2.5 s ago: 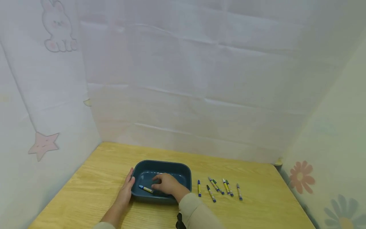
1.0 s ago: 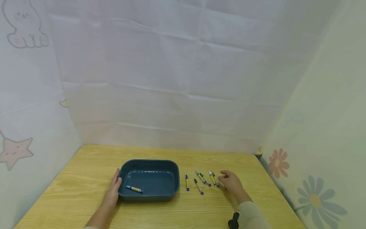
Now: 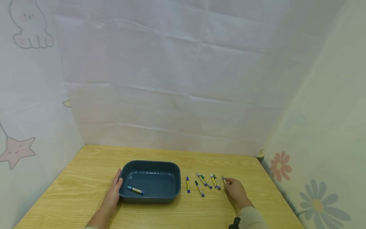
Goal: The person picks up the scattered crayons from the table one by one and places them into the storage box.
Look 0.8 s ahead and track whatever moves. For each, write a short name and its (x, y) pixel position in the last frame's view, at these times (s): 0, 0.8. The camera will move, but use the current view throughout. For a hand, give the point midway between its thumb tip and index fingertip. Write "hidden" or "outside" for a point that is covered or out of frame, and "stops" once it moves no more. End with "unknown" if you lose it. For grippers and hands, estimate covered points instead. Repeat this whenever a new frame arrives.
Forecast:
gray crayon in yellow wrapper: (226, 182) (203, 165)
right hand: (230, 183) (206, 166)

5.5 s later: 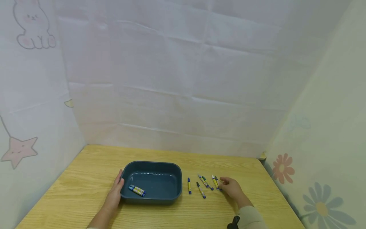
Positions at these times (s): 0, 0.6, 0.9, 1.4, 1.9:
dark green crayon in yellow wrapper: (218, 182) (220, 183) (220, 183) (215, 171) (197, 161)
right hand: (224, 183) (226, 185) (225, 185) (220, 174) (202, 163)

